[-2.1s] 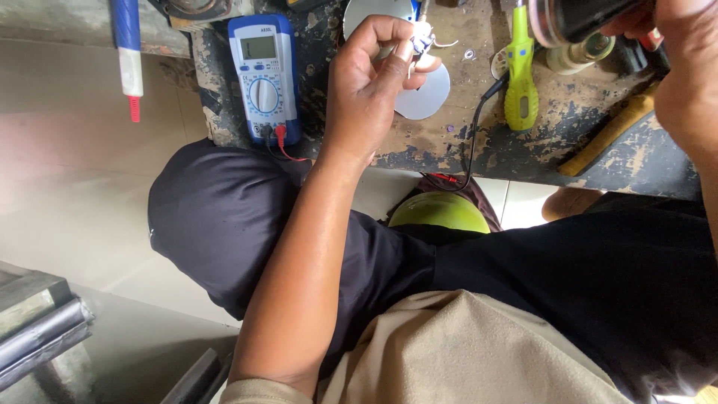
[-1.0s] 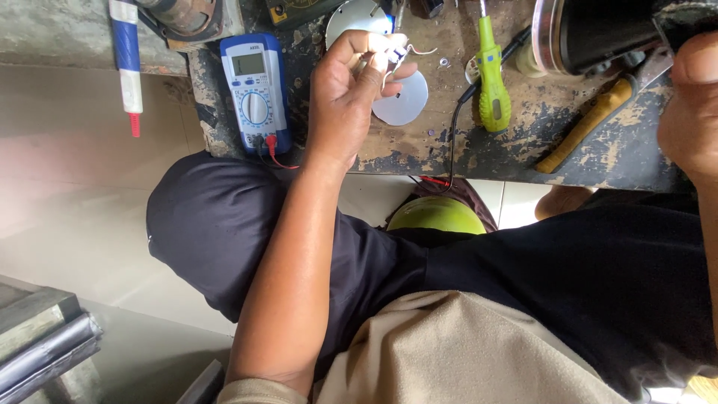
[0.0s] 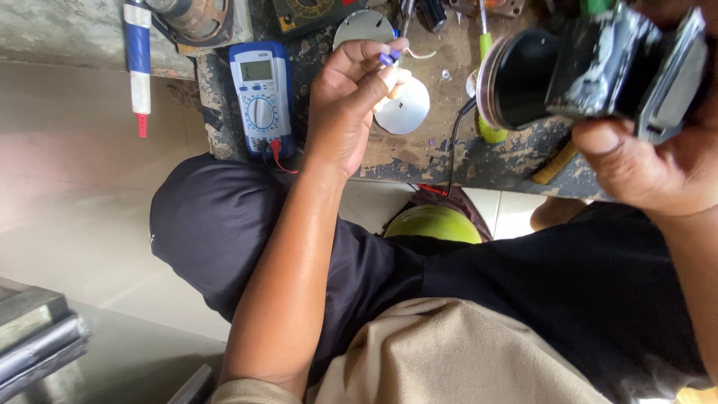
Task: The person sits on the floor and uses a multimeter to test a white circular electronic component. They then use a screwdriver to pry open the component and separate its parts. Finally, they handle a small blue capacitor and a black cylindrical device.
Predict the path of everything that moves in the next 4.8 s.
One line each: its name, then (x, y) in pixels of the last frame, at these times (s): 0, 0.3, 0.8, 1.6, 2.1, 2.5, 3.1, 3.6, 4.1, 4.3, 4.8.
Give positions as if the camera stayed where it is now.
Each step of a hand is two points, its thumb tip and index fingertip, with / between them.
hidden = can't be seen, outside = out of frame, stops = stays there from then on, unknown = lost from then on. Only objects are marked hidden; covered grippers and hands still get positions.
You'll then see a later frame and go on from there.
black flashlight with battery pack: (589, 73) (608, 98) (623, 136) (638, 117) (660, 123) (660, 116) (652, 113) (627, 126) stops
left hand: (392, 72)/(385, 51) (390, 72)/(391, 40) (383, 65)/(392, 35) (381, 65)/(388, 37) (379, 66)/(381, 42) (380, 64)/(382, 46) (384, 65)/(383, 47) (393, 80)/(384, 47) (394, 77)/(387, 48) (397, 78)/(387, 48) (397, 82)/(388, 52)
right hand: (592, 129)/(653, 6) (609, 170)/(681, 35) (620, 199)/(711, 83) (629, 188)/outside (653, 189)/outside (651, 186)/outside (639, 179)/outside (618, 188)/(717, 64) (614, 191)/(711, 65) (618, 188)/outside (616, 187)/(711, 63)

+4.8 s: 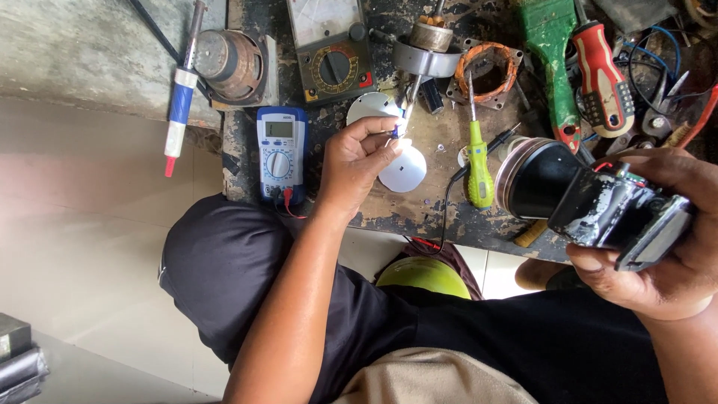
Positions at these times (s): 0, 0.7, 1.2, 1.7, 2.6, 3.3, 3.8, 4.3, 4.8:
black flashlight with battery pack: (590, 202) (585, 207) (568, 229) (570, 227) (573, 227) (582, 198) (572, 213) (565, 215) (551, 211)
left hand: (402, 149)/(395, 124) (400, 148)/(397, 126) (392, 143)/(395, 122) (385, 132)/(388, 117) (386, 131)/(388, 116) (394, 135)/(398, 118) (387, 131)/(393, 113) (386, 131)/(388, 115) (392, 132)/(393, 119)
right hand: (585, 254)/(648, 163) (577, 259)/(642, 169) (551, 284)/(609, 185) (559, 277)/(620, 182) (567, 276)/(622, 184) (553, 260)/(632, 165) (549, 267)/(609, 175) (551, 276)/(598, 178) (543, 267)/(576, 174)

